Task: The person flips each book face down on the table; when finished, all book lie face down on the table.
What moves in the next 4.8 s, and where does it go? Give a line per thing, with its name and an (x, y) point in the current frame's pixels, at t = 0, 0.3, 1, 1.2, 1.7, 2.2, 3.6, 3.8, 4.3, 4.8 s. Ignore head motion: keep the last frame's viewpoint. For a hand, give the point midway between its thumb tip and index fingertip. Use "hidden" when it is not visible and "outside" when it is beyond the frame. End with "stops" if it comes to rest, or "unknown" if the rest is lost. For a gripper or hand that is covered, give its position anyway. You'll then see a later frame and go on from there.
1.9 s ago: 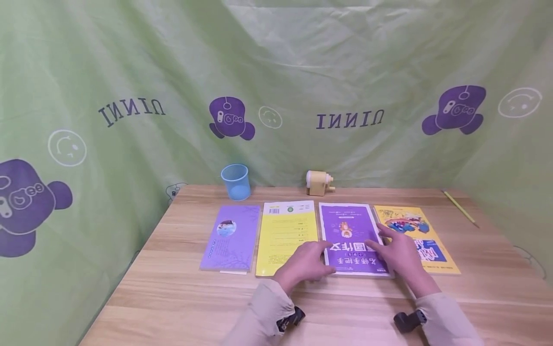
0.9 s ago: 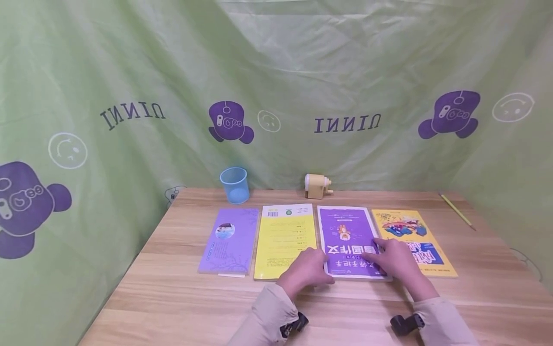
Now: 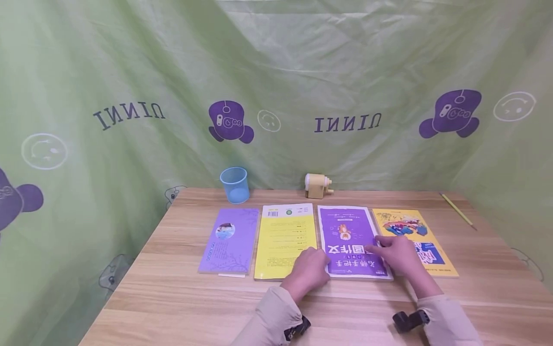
dark purple book with white title: (351, 241) (351, 241) (351, 238) (352, 236) (353, 233) stops
left hand: (326, 278) (326, 278) (327, 274) (328, 272) (333, 269) (341, 265) (358, 261) (360, 256) (361, 245) (361, 244)
right hand: (373, 244) (376, 241) (384, 231) (381, 230) (385, 227) (383, 223) (376, 223) (374, 225) (369, 223) (368, 226)

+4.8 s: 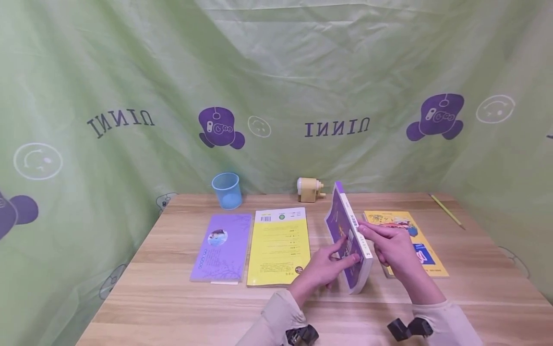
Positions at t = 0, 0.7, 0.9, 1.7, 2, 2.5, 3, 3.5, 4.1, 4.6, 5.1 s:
dark purple book with white title: (347, 235) (345, 236) (341, 237) (331, 243) (330, 246) (337, 245) (341, 245) stops
left hand: (353, 247) (342, 235) (339, 232) (323, 231) (319, 234) (321, 239) (320, 241) (322, 246) (322, 257) (320, 258) (319, 261)
right hand: (359, 228) (357, 229) (351, 233) (341, 252) (338, 257) (349, 257) (353, 259) (357, 261) stops

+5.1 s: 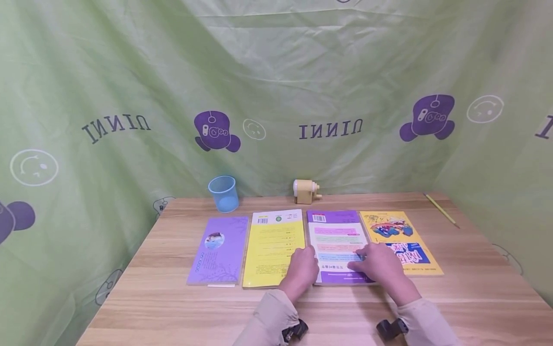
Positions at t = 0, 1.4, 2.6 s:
left hand: (315, 261) (322, 252) (392, 271)
right hand: (354, 263) (354, 261) (411, 238)

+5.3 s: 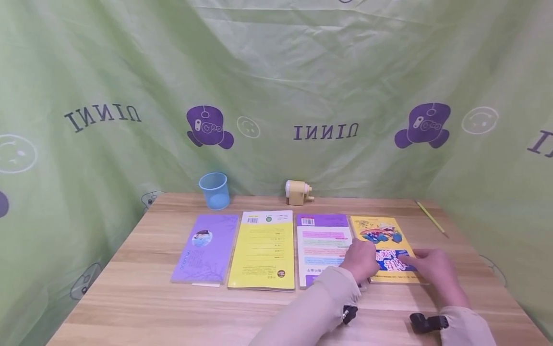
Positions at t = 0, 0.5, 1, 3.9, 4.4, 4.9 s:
orange-yellow cartoon book: (387, 248) (387, 248) (388, 249) (397, 238) (398, 238) hidden
left hand: (377, 268) (377, 268) (377, 270) (404, 258) (411, 248) unknown

